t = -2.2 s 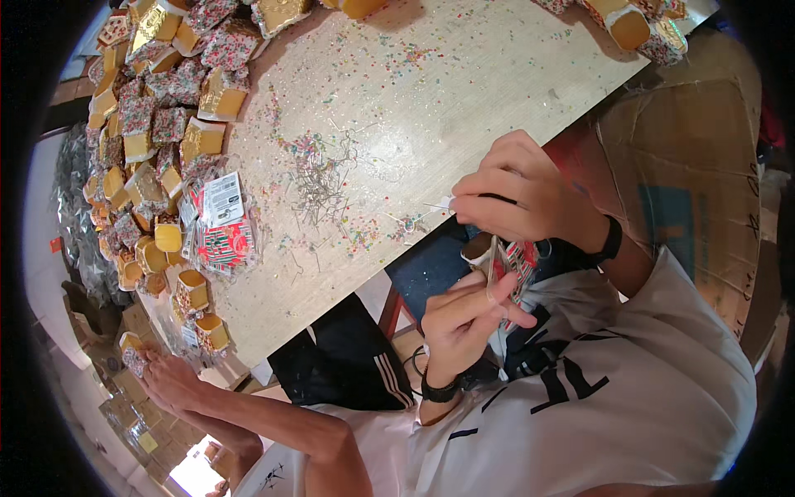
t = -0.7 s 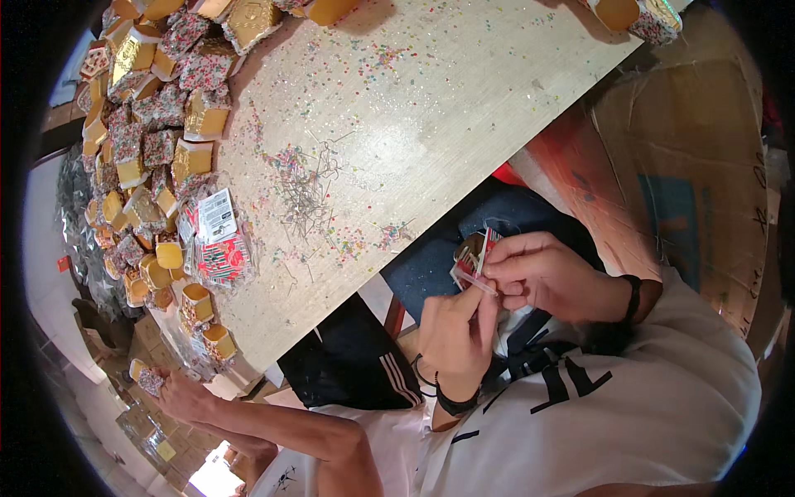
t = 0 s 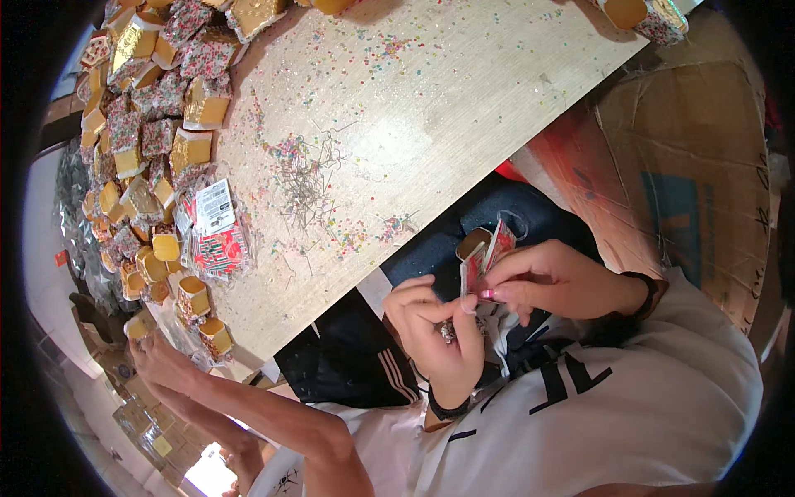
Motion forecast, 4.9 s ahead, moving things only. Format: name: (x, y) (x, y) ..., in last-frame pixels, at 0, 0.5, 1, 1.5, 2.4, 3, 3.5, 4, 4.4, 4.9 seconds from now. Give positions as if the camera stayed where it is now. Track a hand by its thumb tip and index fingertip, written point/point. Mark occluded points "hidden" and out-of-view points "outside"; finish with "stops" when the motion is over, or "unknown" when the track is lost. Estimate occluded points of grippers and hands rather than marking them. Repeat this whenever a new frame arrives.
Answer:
gingerbread house ornament with sprinkle roof: hidden hidden outside outside outside outside outside (359, 217) (462, 306) (463, 308)
gingerbread house ornament with candy-cane front: hidden hidden hidden outside outside outside outside outside (344, 192) (344, 192)
red striped hang tag with string: (472, 273) (469, 271) hidden hidden hidden hidden (589, 217) (562, 248) (541, 282) (518, 307)
left hand: (469, 294)/(452, 311) (475, 287)/(462, 307) (465, 294)/(465, 289) (485, 307)/(489, 312) (497, 264)/(488, 278) (536, 232)/(525, 231) outside (413, 208)/(273, 197) (486, 309)/(426, 286) (491, 313)/(441, 296)
right hand: (499, 299)/(483, 301) (490, 303)/(480, 285) (492, 293)/(490, 279) (506, 314)/(516, 305) (520, 264)/(520, 258) (546, 232)/(547, 224) (586, 170)/(592, 166) (557, 184)/(559, 183) (516, 299)/(518, 288) (501, 320)/(505, 310)

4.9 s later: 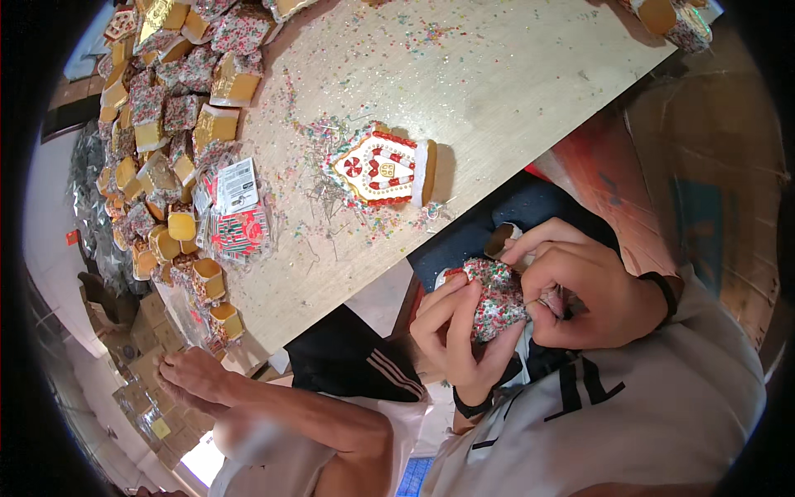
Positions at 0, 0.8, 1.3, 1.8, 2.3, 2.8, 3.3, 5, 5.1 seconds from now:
gingerbread house ornament with sprinkle roof: (493, 299) (480, 338) (479, 324) (444, 344) hidden hidden hidden hidden hidden
red striped hang tag with string: (550, 299) hidden hidden (509, 303) hidden hidden hidden hidden hidden
bunch of red striped hang tags: hidden (579, 269) (577, 252) (561, 278) (555, 301) (541, 340) stops
left hand: (519, 308)/(474, 284) (514, 360)/(480, 351) (511, 338)/(487, 331) (471, 347)/(432, 306) (545, 359)/(546, 320) (510, 351)/(496, 352) (445, 361)/(487, 330) (526, 313)/(518, 312) (532, 325)/(524, 318)
right hand: (532, 312)/(539, 301) (530, 380)/(527, 364) (528, 351)/(525, 327) (557, 241)/(562, 228) (555, 370)/(552, 361) (484, 254)/(467, 237) (492, 211)/(481, 207) (541, 324)/(543, 316) (550, 329)/(554, 320)

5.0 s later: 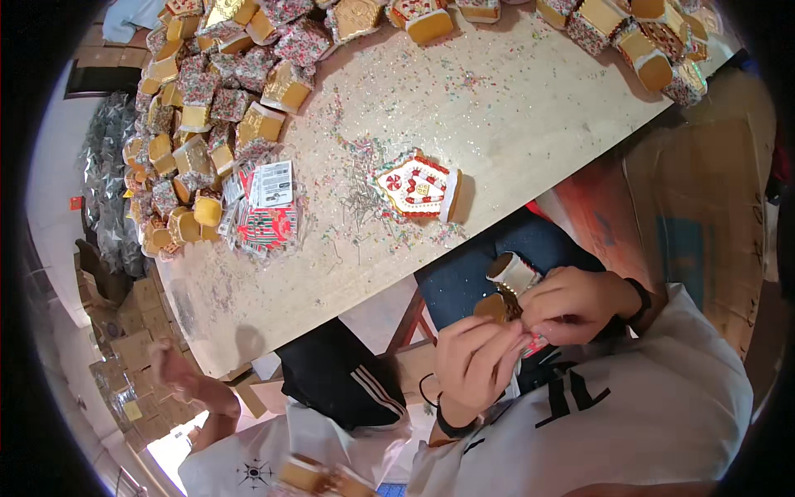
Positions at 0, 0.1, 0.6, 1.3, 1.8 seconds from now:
left hand: (521, 329)/(515, 323) (526, 340)/(520, 329) (513, 343)/(518, 326) (517, 304)/(511, 315) (525, 301)/(516, 309)
right hand: (534, 338)/(536, 332) (542, 344)/(546, 336) (545, 334)/(540, 328) (530, 293)/(525, 289) (534, 300)/(538, 287)

